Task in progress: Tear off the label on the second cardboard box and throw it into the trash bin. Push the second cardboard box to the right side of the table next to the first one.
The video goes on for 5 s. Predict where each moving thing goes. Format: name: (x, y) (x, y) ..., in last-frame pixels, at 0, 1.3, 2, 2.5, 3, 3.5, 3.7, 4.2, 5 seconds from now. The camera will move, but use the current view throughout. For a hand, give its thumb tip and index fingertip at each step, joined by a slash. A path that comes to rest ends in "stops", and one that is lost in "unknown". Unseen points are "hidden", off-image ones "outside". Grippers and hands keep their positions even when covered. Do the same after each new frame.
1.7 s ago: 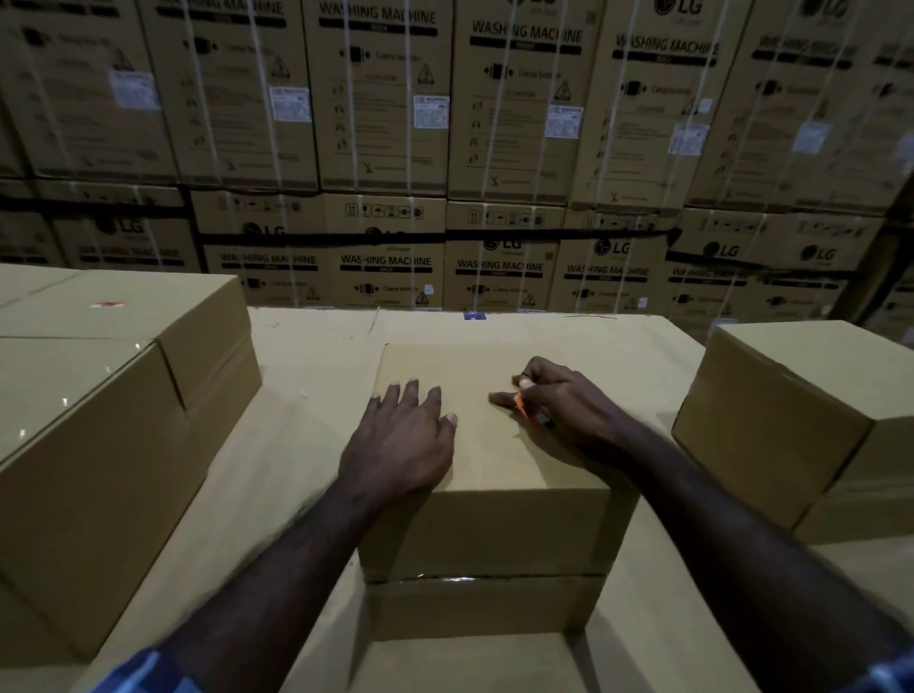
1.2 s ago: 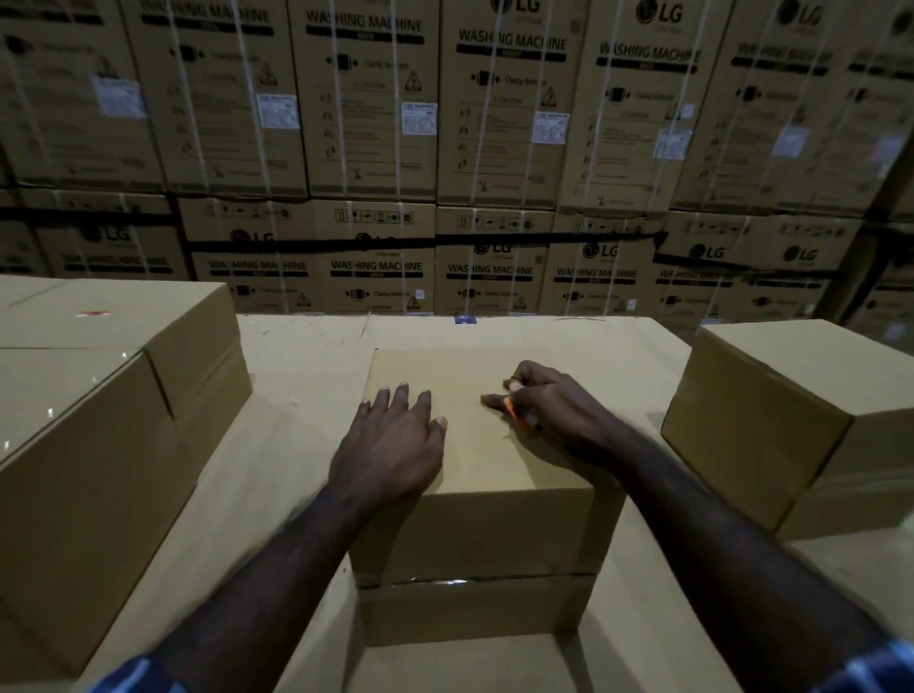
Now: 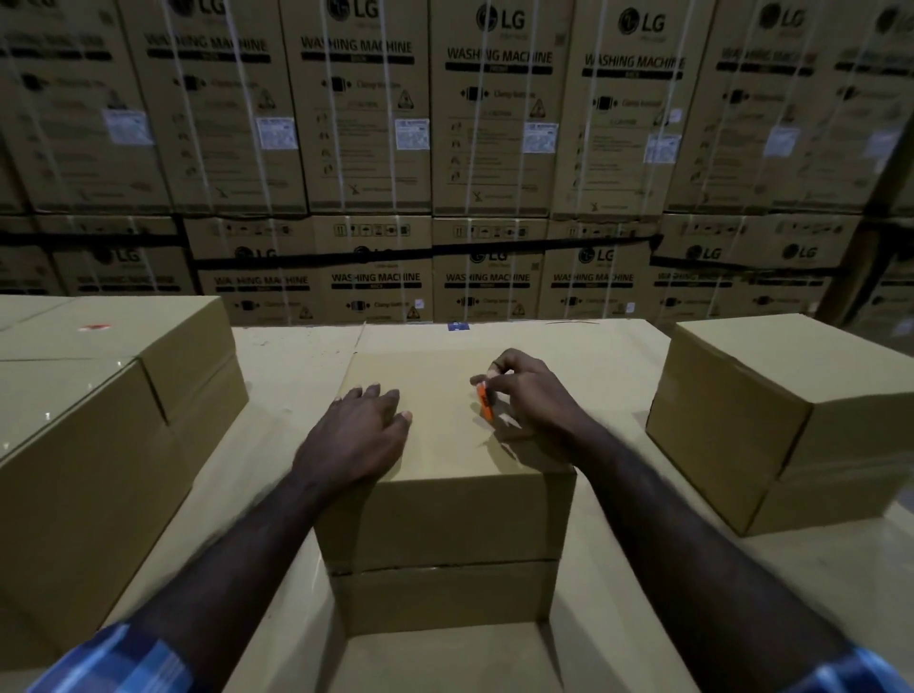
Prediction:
orange and white label: (486, 400) (830, 577) outside hidden hidden hidden hidden outside hidden
left hand: (409, 413)/(398, 390) (725, 554)/(691, 458) outside outside outside outside outside outside outside
right hand: (488, 377)/(482, 381) (851, 523)/(831, 520) outside outside outside outside outside outside outside

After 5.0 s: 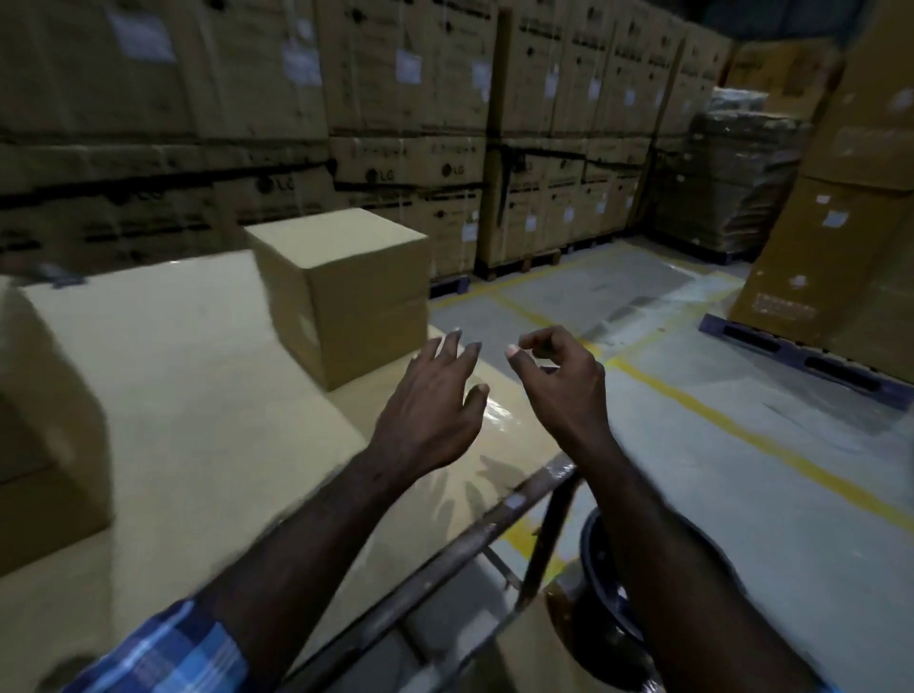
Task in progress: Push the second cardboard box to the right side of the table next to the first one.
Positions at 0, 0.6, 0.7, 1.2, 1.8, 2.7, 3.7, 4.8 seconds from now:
plain cardboard box: (36, 443) (36, 443) (36, 443) (19, 449) (153, 369) (233, 360) (240, 351) (279, 324)
left hand: (483, 379)/(476, 331) outside outside outside outside (130, 276)/(74, 267) (154, 280)/(103, 267) unknown
right hand: (510, 347)/(521, 350) outside outside outside (125, 263)/(154, 248) (242, 263)/(256, 271) (260, 257)/(271, 269) outside

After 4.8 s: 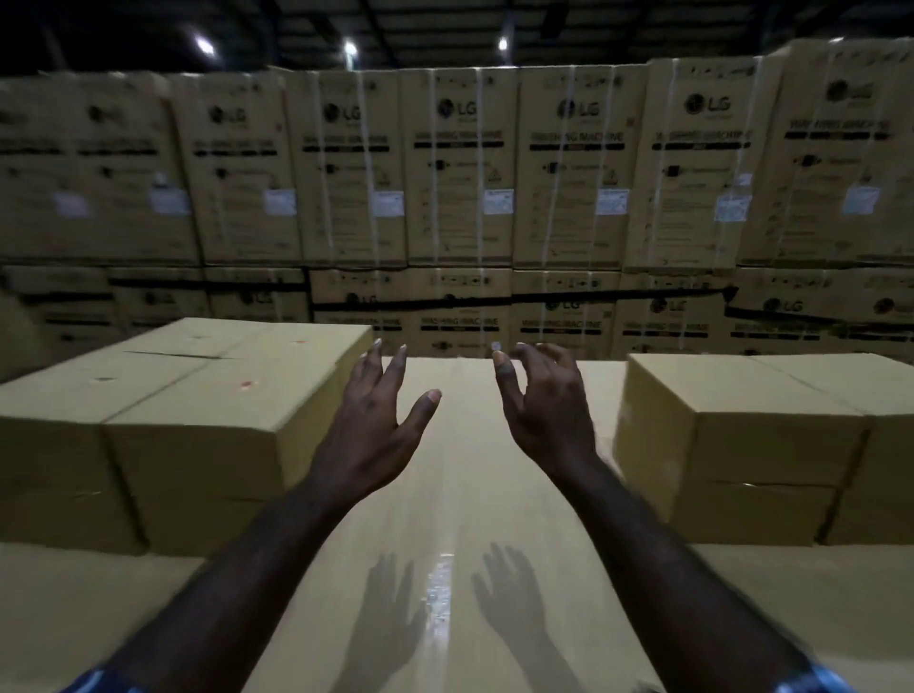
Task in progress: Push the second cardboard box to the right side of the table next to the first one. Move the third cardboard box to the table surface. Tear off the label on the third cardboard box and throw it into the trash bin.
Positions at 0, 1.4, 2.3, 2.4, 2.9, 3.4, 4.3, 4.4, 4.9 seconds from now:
plain cardboard box: (221, 446) (228, 439) (225, 434) (226, 433) (290, 405) (497, 448) (545, 493) stops
orange and white label: (246, 384) (246, 384) (268, 375) (269, 374) (319, 332) (505, 377) (547, 418) (546, 419) (546, 425)
left hand: (434, 389)/(399, 336) (200, 402)/(191, 396) (198, 382)/(192, 362) (204, 380)/(199, 362) (257, 344)/(254, 330) (465, 393)/(446, 375) (512, 455)/(488, 426) (513, 453)/(490, 420) (520, 437)/(502, 411)
right hand: (503, 358)/(511, 365) (234, 403)/(262, 392) (273, 403)/(286, 394) (266, 401)/(292, 395) (328, 351)/(356, 341) (543, 404)/(556, 393) (591, 457)/(597, 438) (589, 455)/(594, 437) (572, 420)/(542, 407)

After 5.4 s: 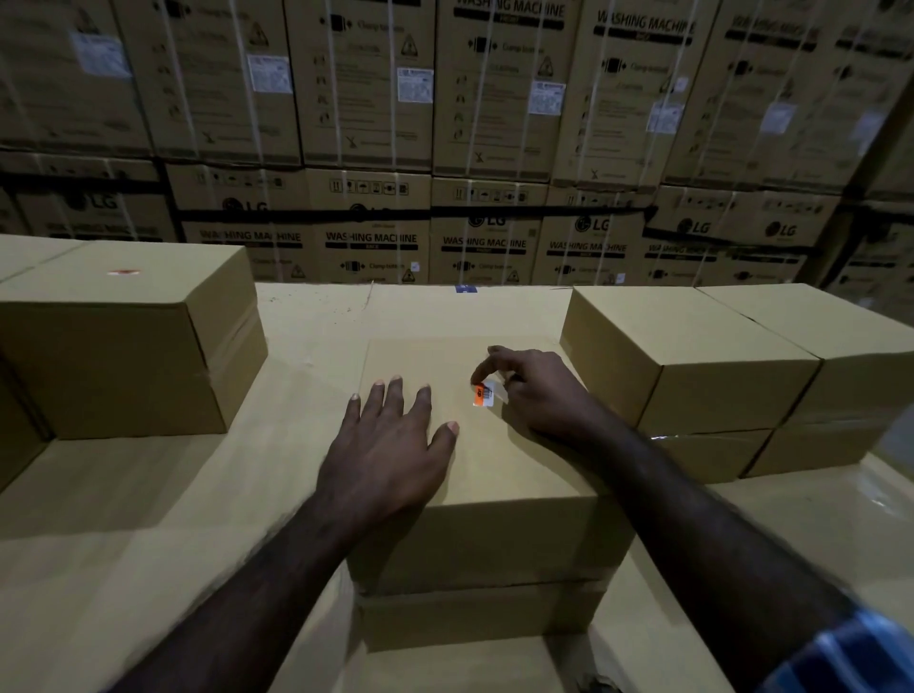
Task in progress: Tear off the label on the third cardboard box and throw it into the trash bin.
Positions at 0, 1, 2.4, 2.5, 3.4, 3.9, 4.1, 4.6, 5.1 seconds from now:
orange and white label: (483, 394) (483, 397) (483, 394) (482, 394) (482, 394) (492, 351) (488, 381) (496, 406) (500, 409)
right hand: (515, 386)/(475, 380) (501, 383)/(467, 373) (501, 384)/(473, 378) (487, 386)/(472, 378) (488, 386)/(473, 378) (506, 343)/(499, 350) (504, 364)/(496, 374) (508, 379)/(502, 390) (511, 375)/(504, 389)

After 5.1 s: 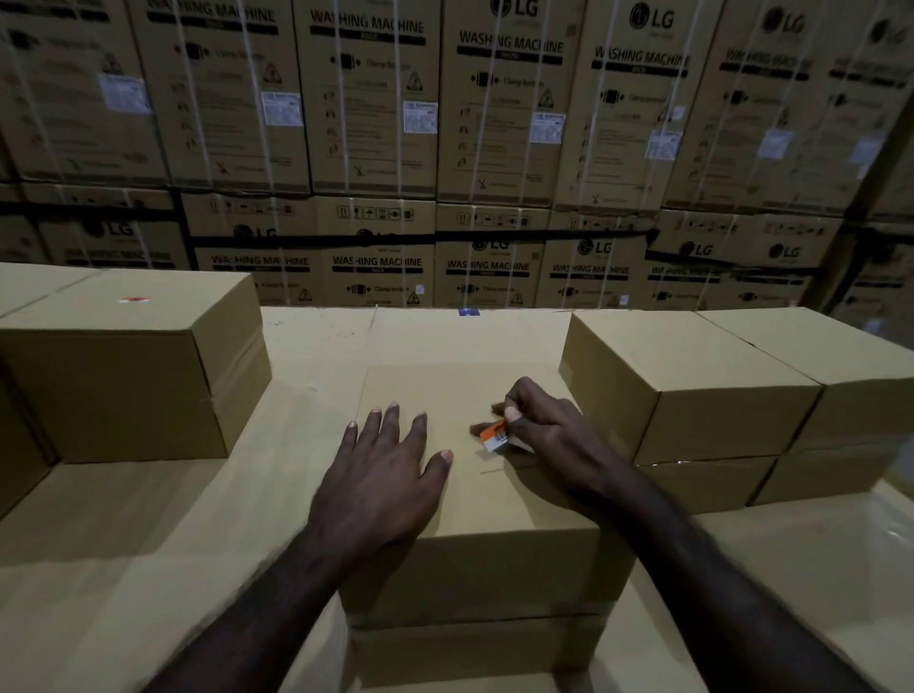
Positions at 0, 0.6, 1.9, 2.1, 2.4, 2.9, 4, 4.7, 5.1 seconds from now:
orange and white label: (494, 436) (504, 424) (610, 479) (750, 584) outside outside hidden hidden hidden
left hand: (448, 449)/(424, 404) (449, 450)/(426, 404) (548, 527)/(518, 436) (697, 620)/(654, 494) outside outside outside outside outside
right hand: (505, 402)/(498, 416) (513, 395)/(508, 403) (639, 460)/(631, 452) (784, 570)/(781, 568) outside outside outside outside outside

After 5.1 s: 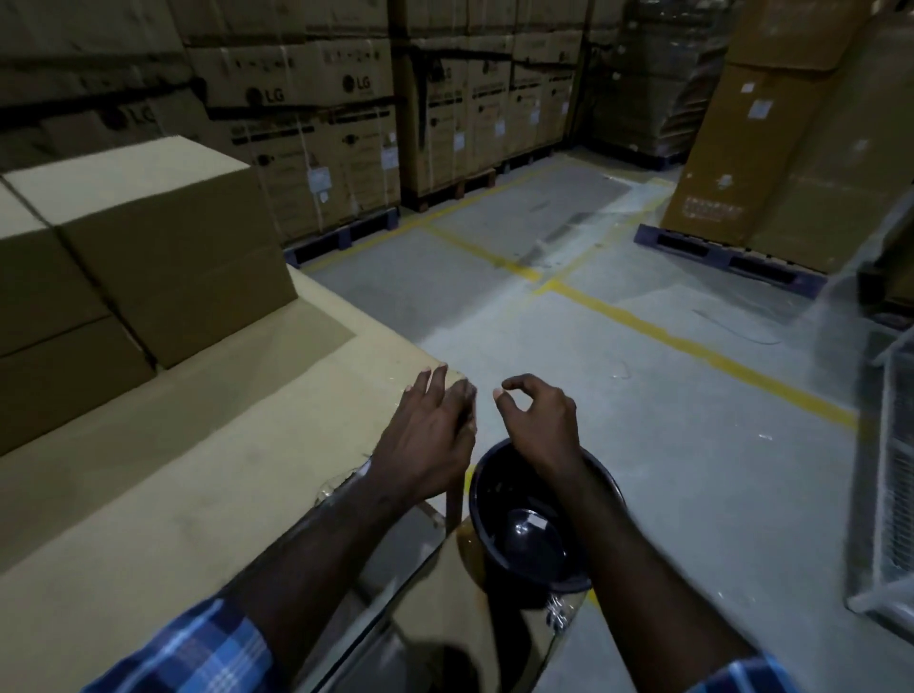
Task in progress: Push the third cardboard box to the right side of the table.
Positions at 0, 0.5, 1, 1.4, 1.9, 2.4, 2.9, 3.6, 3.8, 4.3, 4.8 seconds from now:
plain cardboard box: outside outside outside outside outside outside (48, 499) (300, 323) (311, 321) (285, 313) (285, 315)
left hand: (468, 421)/(463, 379) (101, 430)/(66, 338) unknown
right hand: (500, 389)/(501, 388) (159, 363)/(175, 354) outside outside outside outside outside (317, 201)/(319, 186) (332, 205)/(331, 188) (323, 219)/(318, 202) (325, 213)/(316, 197)

